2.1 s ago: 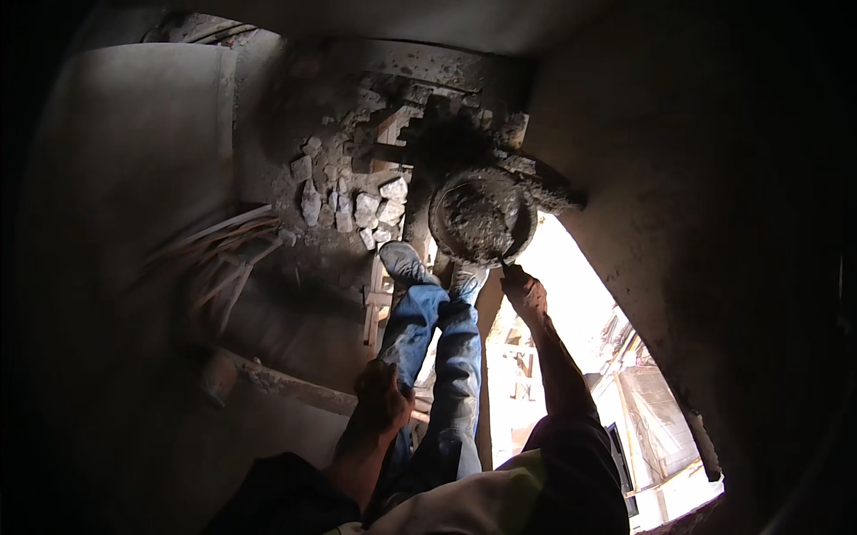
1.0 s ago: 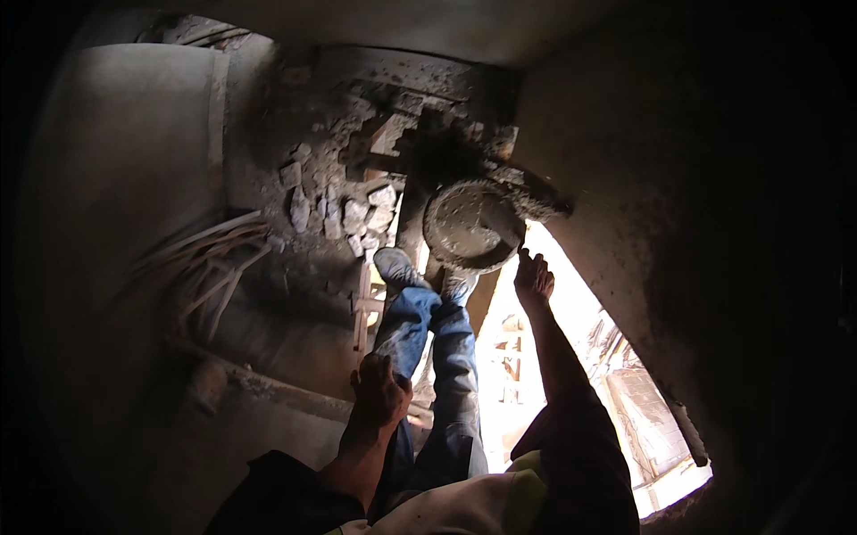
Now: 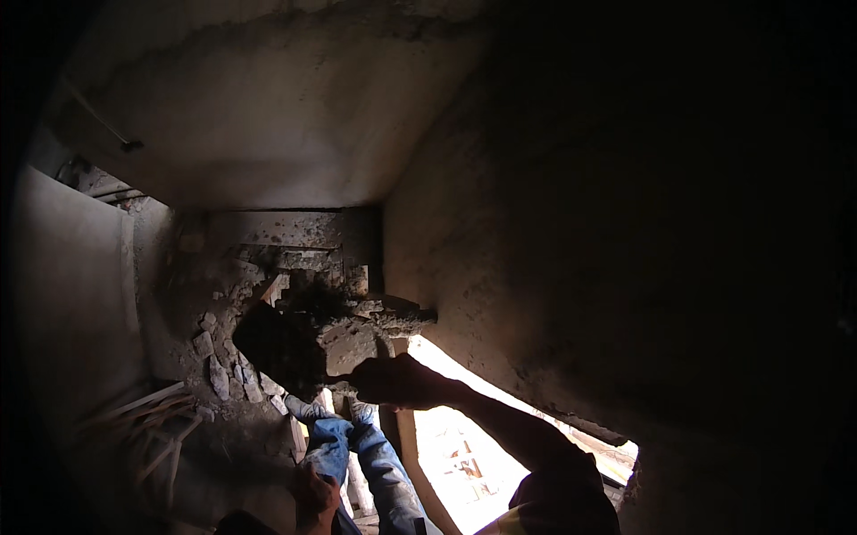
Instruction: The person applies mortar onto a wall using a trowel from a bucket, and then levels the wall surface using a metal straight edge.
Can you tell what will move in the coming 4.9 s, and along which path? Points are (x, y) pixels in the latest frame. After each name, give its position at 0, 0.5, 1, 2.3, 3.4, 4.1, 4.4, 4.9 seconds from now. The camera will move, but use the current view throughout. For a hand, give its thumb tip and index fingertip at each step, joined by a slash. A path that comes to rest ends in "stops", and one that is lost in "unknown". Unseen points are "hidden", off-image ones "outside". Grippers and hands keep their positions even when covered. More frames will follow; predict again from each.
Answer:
round mortar bucket: (351, 346) (351, 346) (351, 346) (351, 346) (328, 365) (269, 411) (225, 397) (199, 300)
rectangular steel trowel: (291, 354) (460, 325) (372, 358) hidden (383, 361) (332, 343) (300, 330) (225, 295)
left hand: (325, 480)/(309, 469) (325, 477)/(311, 466) (337, 495)/(319, 481) (320, 476)/(306, 471) (312, 389)/(308, 371) (268, 446)/(260, 431) (239, 439)/(228, 417) (209, 385)/(198, 364)
right hand: (367, 394)/(357, 379) (474, 397)/(475, 395) (372, 379)/(376, 377) (486, 375)/(482, 375) (413, 387)/(413, 377) (344, 447)/(347, 439) (337, 433)/(336, 419) (287, 305)/(284, 302)

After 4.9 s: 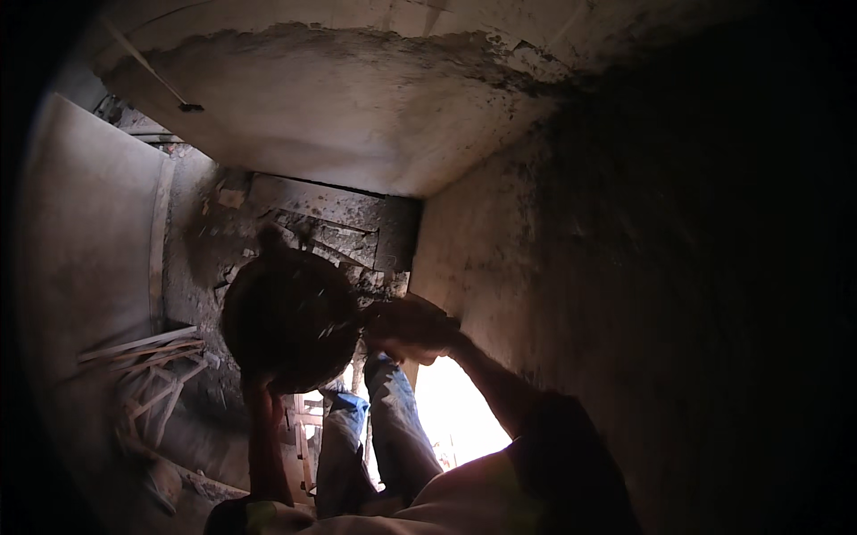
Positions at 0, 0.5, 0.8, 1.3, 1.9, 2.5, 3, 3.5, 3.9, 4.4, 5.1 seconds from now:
round mortar bucket: (291, 321) (329, 284) (369, 278) (334, 257) (344, 262) (333, 273) (336, 283) (369, 318) (321, 289) (320, 291) (312, 309)
rectangular steel trowel: (311, 314) (483, 219) (383, 300) (343, 278) (407, 237) (343, 291) (601, 202) (383, 324) (332, 290) (568, 152) (320, 322)
left hand: (271, 374)/(261, 353) (297, 342)/(291, 321) (335, 334)/(328, 310) (299, 326)/(291, 310) (308, 329)/(299, 308) (296, 341)/(287, 323) (296, 340)/(287, 317) (325, 368)/(315, 339) (281, 358)/(266, 329) (283, 352)/(271, 321) (279, 375)/(265, 346)
right hand: (368, 334)/(362, 328) (547, 281)/(543, 267) (423, 306)/(419, 296) (412, 300)/(399, 293) (471, 265)/(469, 251) (407, 328)/(402, 322) (629, 301)/(628, 284) (425, 354)/(423, 342) (419, 335)/(410, 332) (620, 259)/(618, 251) (409, 367)/(404, 360)

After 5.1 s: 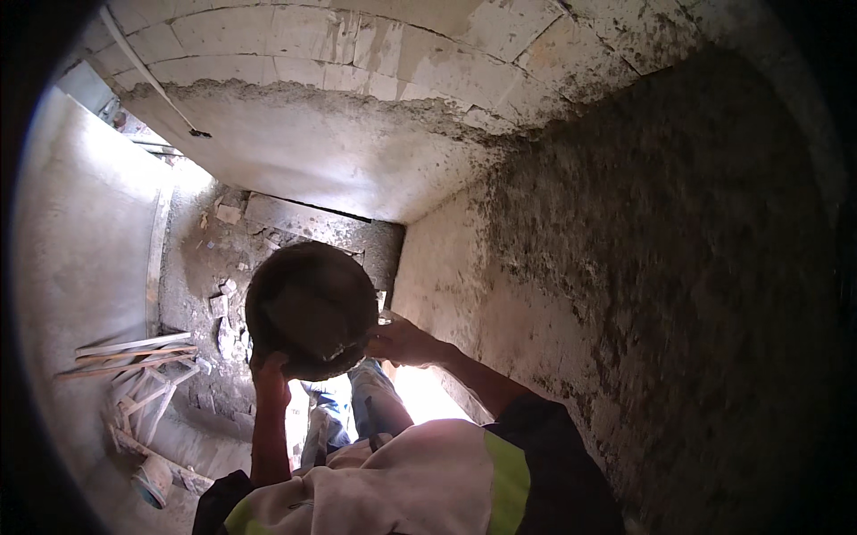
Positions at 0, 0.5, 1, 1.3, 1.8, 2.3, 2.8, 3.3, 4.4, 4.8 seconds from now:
round mortar bucket: (312, 310) (304, 308) (344, 324) (320, 322) (313, 322) (352, 345) (309, 322) (328, 320) (293, 316) (279, 332)
rectangular steel trowel: (315, 321) (538, 219) (361, 327) (322, 336) (564, 261) (357, 365) (358, 335) (360, 301) (308, 316) (662, 245)
left hand: (283, 357)/(274, 338) (273, 350)/(267, 327) (313, 362)/(304, 338) (290, 366)/(282, 348) (284, 366)/(275, 339) (320, 383)/(310, 354) (283, 370)/(273, 347) (298, 363)/(289, 336) (268, 372)/(261, 356) (256, 376)/(247, 356)
right hand: (371, 352)/(369, 349) (558, 297)/(555, 291) (394, 347)/(393, 342) (377, 364)/(375, 356) (564, 349)/(560, 346) (384, 389)/(390, 381) (486, 269)/(481, 263) (407, 324)/(405, 314) (377, 343)/(372, 337) (592, 281)/(584, 270)

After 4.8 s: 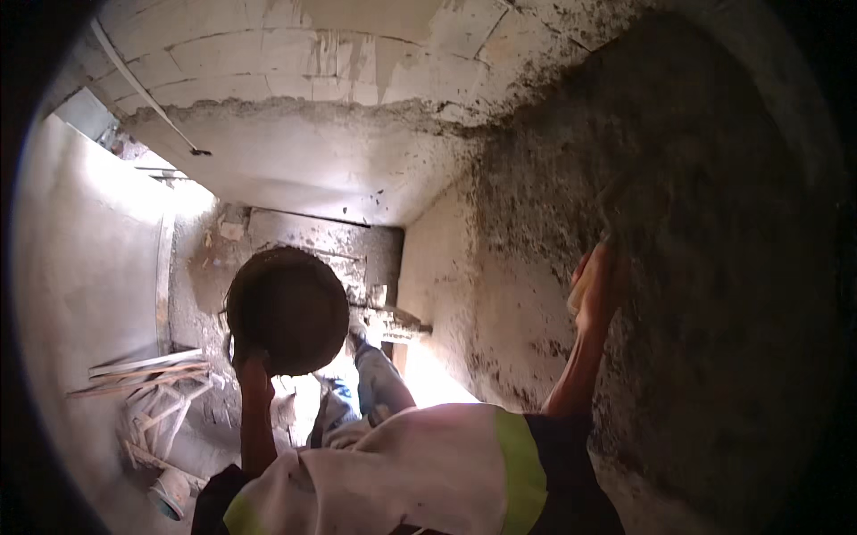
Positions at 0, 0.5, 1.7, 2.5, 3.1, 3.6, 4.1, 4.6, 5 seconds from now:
round mortar bucket: (288, 310) (343, 334) (322, 322) (328, 359) (290, 338) (376, 370) (332, 330) (263, 316) (318, 332)
rectangular steel trowel: (629, 203) (361, 336) (472, 300) (329, 379) (601, 398) (386, 380) (326, 353) (338, 329) (348, 310)
left hand: (265, 350)/(258, 333) (314, 367)/(313, 343) (285, 357)/(280, 324) (294, 392)/(291, 370) (253, 375)/(249, 360) (337, 389)/(337, 364) (295, 371)/(291, 351) (244, 362)/(236, 347) (289, 368)/(280, 338)
right hand: (566, 242)/(559, 236) (392, 345)/(391, 342) (488, 378)/(494, 360) (364, 405)/(364, 397) (564, 406)/(564, 395) (418, 394)/(414, 381) (372, 391)/(369, 380) (634, 158)/(622, 153) (400, 328)/(395, 318)

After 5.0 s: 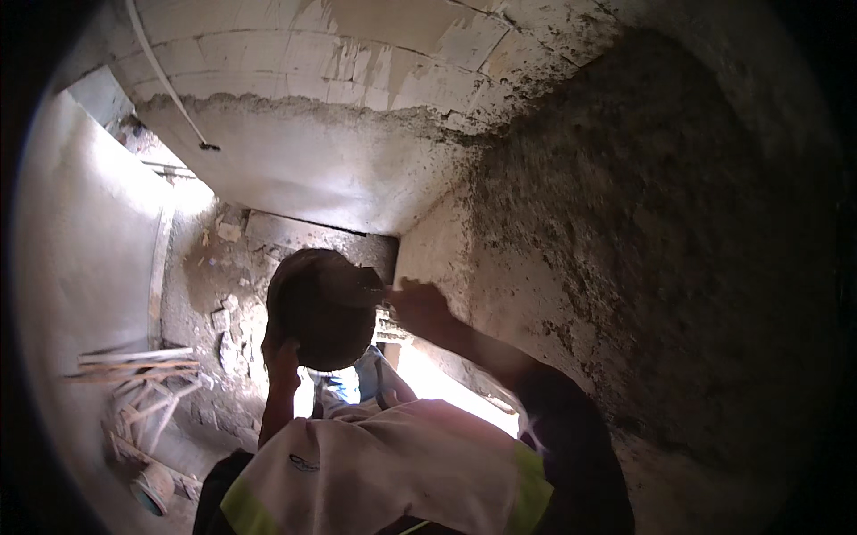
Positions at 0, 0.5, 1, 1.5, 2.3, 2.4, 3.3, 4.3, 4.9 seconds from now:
round mortar bucket: (323, 309) (342, 317) (295, 271) (341, 317) (288, 303) (272, 298) (384, 358) (283, 332) (322, 323)
rectangular steel trowel: (354, 286) (363, 290) (373, 294) (383, 298) (283, 320) (274, 294) (391, 370) (311, 316) (366, 294)
left hand: (294, 344)/(286, 316) (314, 349)/(309, 323) (268, 319)/(259, 299) (306, 348)/(304, 317) (261, 355)/(256, 345) (248, 344)/(245, 333) (351, 375)/(352, 345) (258, 368)/(255, 356) (294, 357)/(285, 328)
right hand: (402, 303)/(397, 294) (374, 356)/(375, 348) (492, 230)/(483, 225) (426, 331)/(427, 316) (346, 354)/(347, 351) (357, 342)/(351, 333) (414, 382)/(411, 372) (387, 330)/(380, 321) (435, 329)/(432, 318)

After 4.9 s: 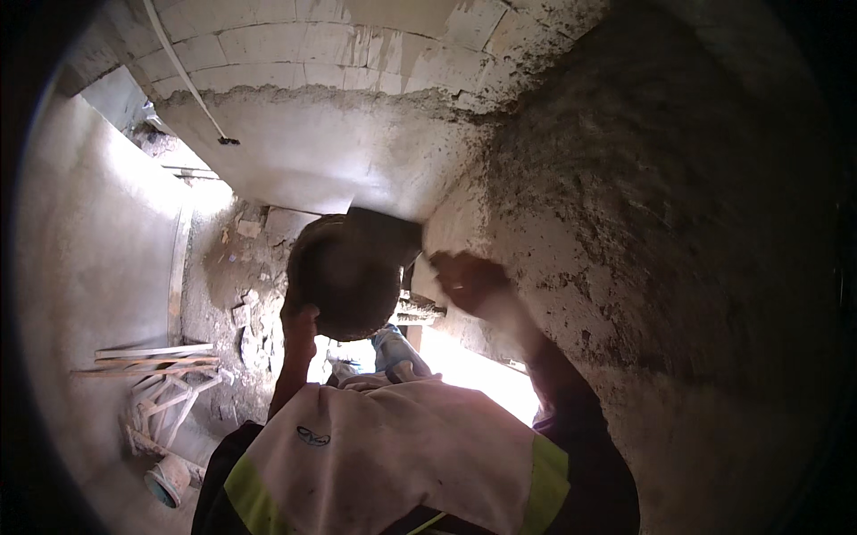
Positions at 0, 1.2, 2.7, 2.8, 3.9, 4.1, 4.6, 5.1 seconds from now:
round mortar bucket: (344, 278) (286, 248) (264, 270) (263, 267) (315, 279) (315, 287) (326, 290) (313, 262)
left hand: (315, 311)/(308, 284) (265, 292)/(254, 281) (246, 309)/(238, 297) (242, 315)/(234, 302) (288, 321)/(280, 290) (284, 327)/(271, 290) (306, 332)/(296, 305) (297, 310)/(287, 283)
right hand: (455, 271)/(452, 261) (543, 109)/(532, 117) (525, 122)/(520, 120) (566, 106)/(562, 104) (331, 276)/(337, 268) (333, 279)/(333, 269) (366, 290)/(370, 279) (364, 255)/(368, 250)

